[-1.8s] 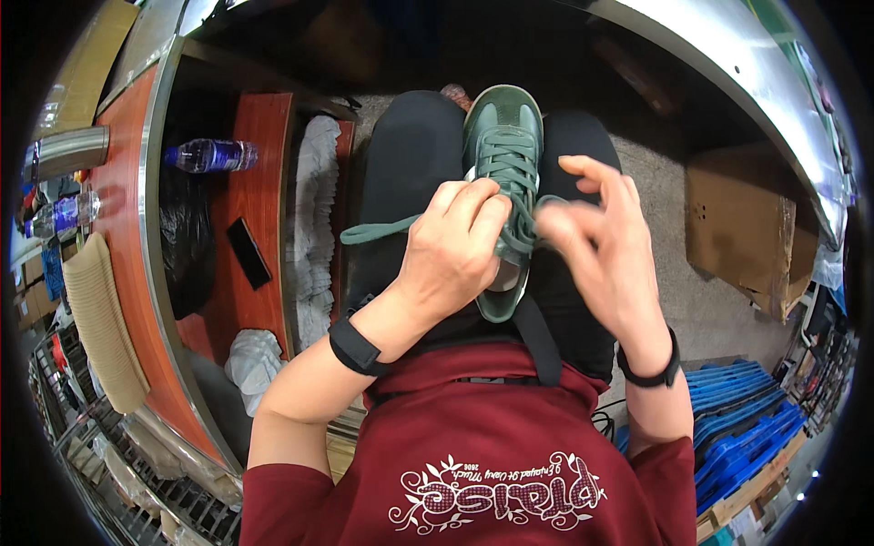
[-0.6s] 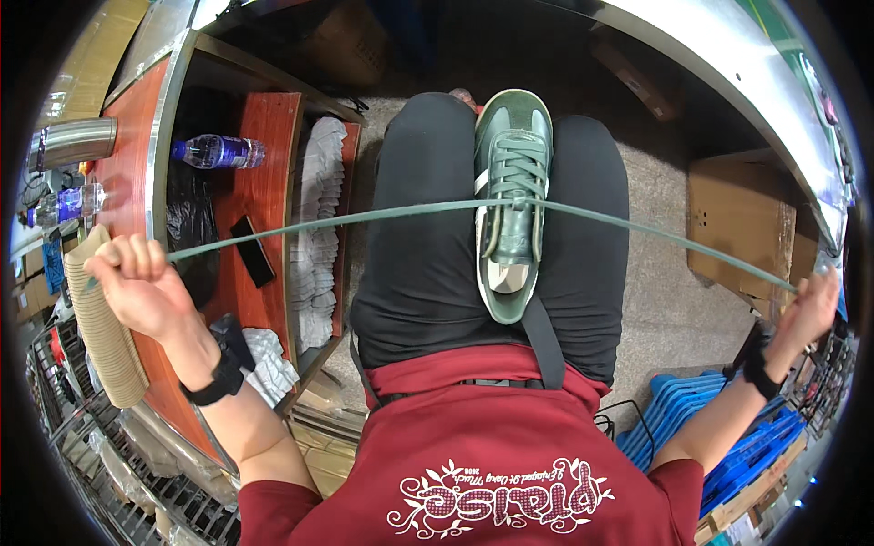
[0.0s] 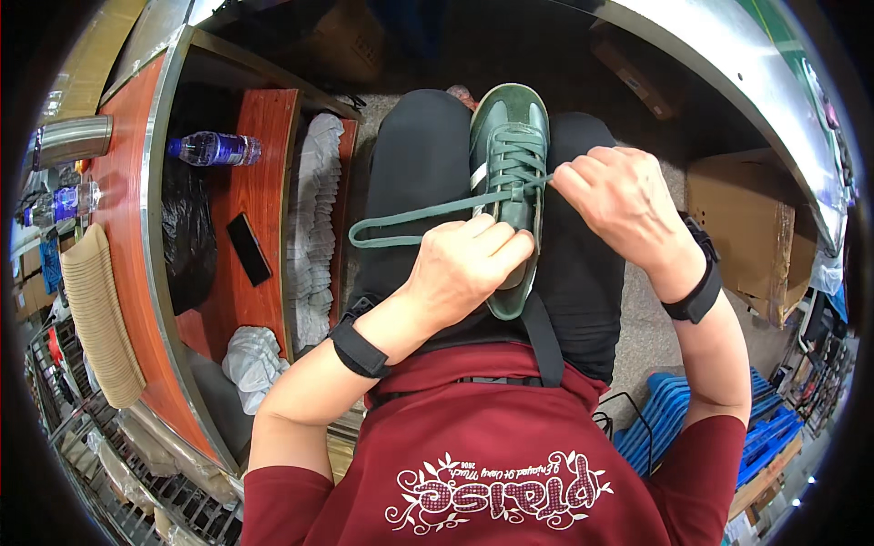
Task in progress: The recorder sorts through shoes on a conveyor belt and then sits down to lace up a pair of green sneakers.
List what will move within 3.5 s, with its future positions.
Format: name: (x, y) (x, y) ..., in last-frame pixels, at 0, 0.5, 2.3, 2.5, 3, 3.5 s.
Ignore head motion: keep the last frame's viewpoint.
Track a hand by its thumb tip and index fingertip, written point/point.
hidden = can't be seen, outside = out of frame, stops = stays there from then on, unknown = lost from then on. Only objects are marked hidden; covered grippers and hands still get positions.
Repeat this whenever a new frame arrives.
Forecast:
left hand: (510, 258)/(520, 241) (490, 282)/(514, 246) (468, 211)/(467, 196) (433, 189)/(439, 173) (467, 252)/(473, 233) (471, 200)/(470, 192)
right hand: (572, 195)/(576, 193) (611, 214)/(605, 183) (840, 359)/(834, 348) (655, 227)/(656, 207) (541, 198)/(555, 191) (519, 228)/(515, 206)

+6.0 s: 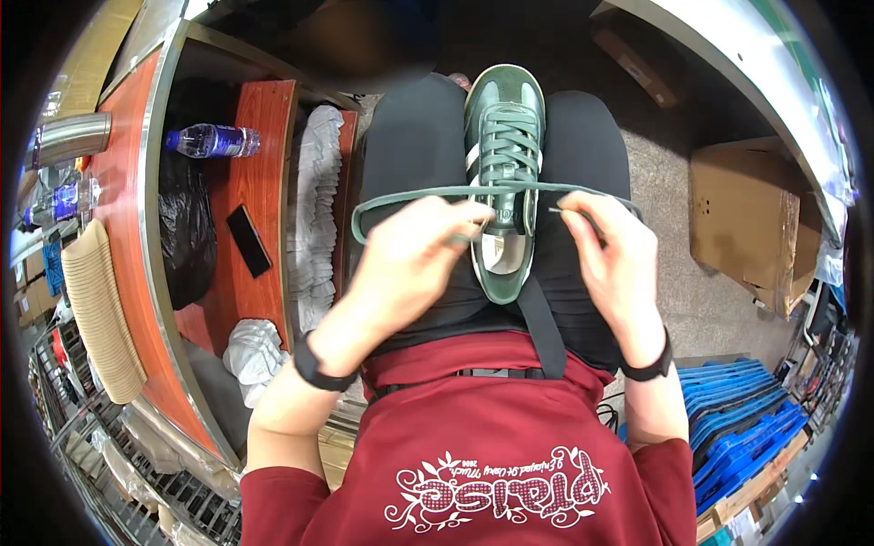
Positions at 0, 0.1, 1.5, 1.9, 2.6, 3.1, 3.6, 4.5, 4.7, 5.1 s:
green shoelace: (508, 182) (509, 180) (520, 183) (508, 178) (515, 162) (517, 188) (516, 192) (510, 195) (508, 197) (510, 180)
left hand: (465, 231)/(472, 209) (500, 234)/(511, 210) (486, 223)/(502, 197) (459, 200)/(462, 189) (478, 197)/(491, 159) (526, 244)/(530, 219) (583, 345)/(555, 337) (503, 240)/(515, 221) (510, 237)/(514, 217) (518, 233)/(523, 209)
right hand: (580, 214)/(580, 204) (562, 206)/(563, 198) unknown

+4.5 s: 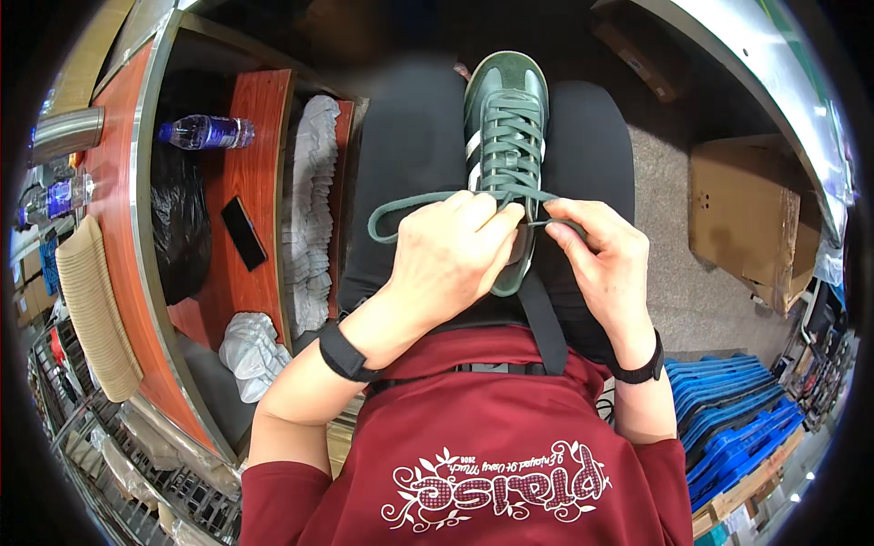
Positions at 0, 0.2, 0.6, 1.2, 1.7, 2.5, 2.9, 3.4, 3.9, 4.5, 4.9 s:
green shoelace: (511, 184) (509, 186) (512, 168) (514, 182) (516, 192) (509, 167) (501, 196) (515, 202) (524, 195) (507, 203) (514, 174)
left hand: (504, 231)/(517, 211) (511, 227)/(516, 207) (519, 223)/(524, 199) (499, 285)/(498, 275) (492, 199)/(502, 181) (481, 207)/(483, 183) (471, 222)/(463, 210) (589, 400)/(572, 377) (527, 295)/(534, 278) (453, 252)/(438, 253) (500, 230)/(504, 215)
right hand: (557, 227)/(555, 206) (565, 216)/(564, 199) (556, 206)/(554, 191) (514, 261)/(512, 242) (698, 442)/(655, 413) (510, 221)/(507, 200) (567, 270)/(560, 259) (561, 231)/(521, 275) (537, 313)/(543, 308) (535, 342)/(536, 357) (552, 207)/(570, 209)

